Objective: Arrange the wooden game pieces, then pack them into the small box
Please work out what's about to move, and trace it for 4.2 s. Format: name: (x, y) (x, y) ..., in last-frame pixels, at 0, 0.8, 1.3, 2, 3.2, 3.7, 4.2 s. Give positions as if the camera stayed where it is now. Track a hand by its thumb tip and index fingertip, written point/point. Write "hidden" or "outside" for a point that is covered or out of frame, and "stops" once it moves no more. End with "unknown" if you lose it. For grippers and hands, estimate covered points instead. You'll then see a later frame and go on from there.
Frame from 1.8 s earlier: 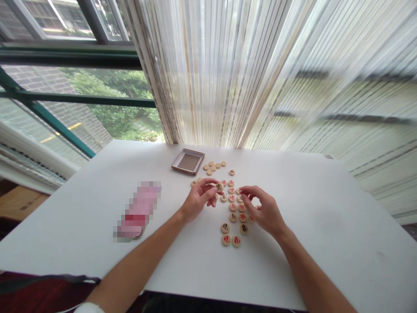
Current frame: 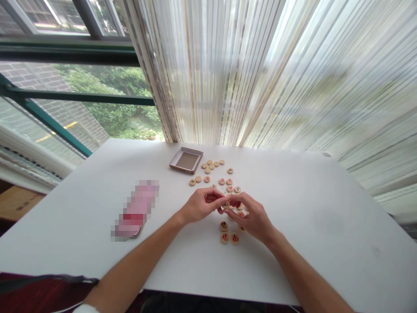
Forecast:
round wooden game piece with black character: (227, 202) (214, 185) (224, 201) (228, 201) (214, 222) stops
left hand: (227, 199)/(226, 200) (213, 184)/(215, 179) (227, 207)/(230, 197) (228, 201)/(237, 202) (216, 226)/(217, 222) (218, 226)/(217, 221) (212, 233)/(215, 223)
right hand: (227, 210)/(229, 202) (225, 235)/(230, 226) (228, 210)/(226, 199) (228, 207)/(225, 198) (244, 193)/(240, 191) (244, 192)/(241, 191) (229, 221)/(226, 206)

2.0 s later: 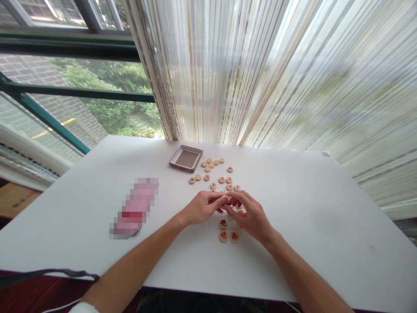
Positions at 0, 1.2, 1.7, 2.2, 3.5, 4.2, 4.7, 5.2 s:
round wooden game piece with black character: (227, 199) (214, 220) stops
left hand: (228, 199)/(237, 201) (215, 224)/(216, 220) (218, 224)/(217, 220) (212, 231)/(214, 221) (214, 193)/(216, 190) (214, 194)/(216, 192) (213, 190)/(215, 188) (214, 192)/(216, 189)
right hand: (227, 205)/(225, 196) (244, 192)/(240, 189) (244, 191)/(240, 190) (228, 219)/(226, 205) (236, 198)/(233, 196) (236, 197)/(234, 195) (243, 191)/(240, 189) (253, 181)/(251, 180)

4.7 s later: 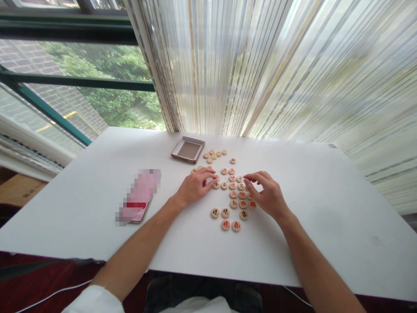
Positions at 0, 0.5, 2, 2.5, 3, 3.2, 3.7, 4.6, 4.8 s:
round wooden game piece with red character: (210, 161) (210, 161) (210, 161) (210, 161) (213, 159) (219, 165) (231, 187) stops
left hand: (216, 181)/(217, 179) (216, 183)/(218, 180) (217, 183)/(221, 176) (208, 165)/(208, 161) (215, 160)/(212, 160) (230, 166)/(227, 159) (231, 185)/(235, 193) (227, 196)/(231, 191) (226, 196)/(232, 192)
right hand: (247, 182)/(244, 180) (257, 173)/(254, 171) (253, 174)/(252, 174) (254, 174)/(251, 173) (254, 174)/(250, 174) (252, 176)/(248, 174) (233, 194)/(233, 184) (237, 194)/(233, 189) (236, 194)/(233, 189)

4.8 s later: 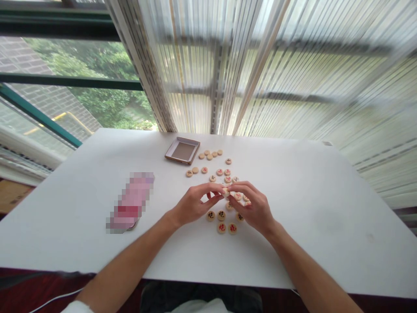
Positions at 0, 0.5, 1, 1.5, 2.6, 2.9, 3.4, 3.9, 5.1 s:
left hand: (221, 198)/(226, 194) (222, 198)/(224, 192) (223, 197)/(225, 188) (224, 198)/(226, 186) (224, 202)/(228, 191) (223, 200)/(226, 187) (224, 197)/(226, 188) (228, 199)/(224, 191) (224, 196)/(227, 185)

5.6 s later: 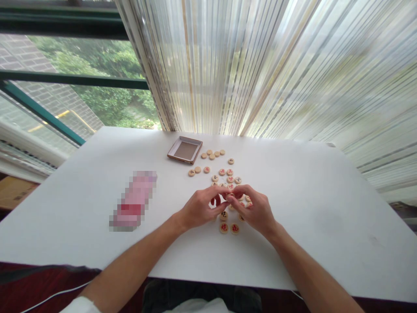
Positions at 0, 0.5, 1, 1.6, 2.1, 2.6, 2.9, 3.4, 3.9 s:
left hand: (227, 204)/(232, 193) (227, 200)/(229, 188) (226, 195)/(229, 187) (224, 193)/(228, 192) (225, 196)/(229, 186) (229, 203)/(232, 194) (227, 201)/(230, 191) (226, 200)/(229, 189) (226, 198)/(229, 189)

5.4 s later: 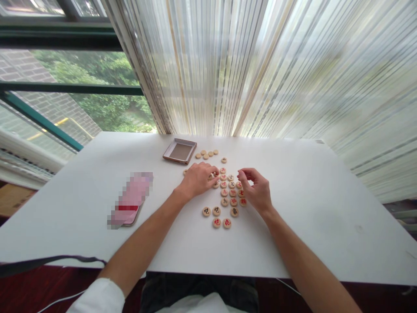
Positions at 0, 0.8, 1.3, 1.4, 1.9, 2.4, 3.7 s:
left hand: (218, 177)/(218, 175) (220, 177)/(216, 174) (214, 182)/(218, 178) (214, 186)/(219, 180) (216, 188)/(220, 180) (214, 187)/(218, 186) (209, 185)/(211, 180)
right hand: (240, 173)/(238, 174) (241, 173)/(239, 173) (240, 173)/(238, 174) (240, 173)/(238, 175) (238, 174)/(237, 175) (233, 183)/(224, 181) (238, 183)/(223, 179)

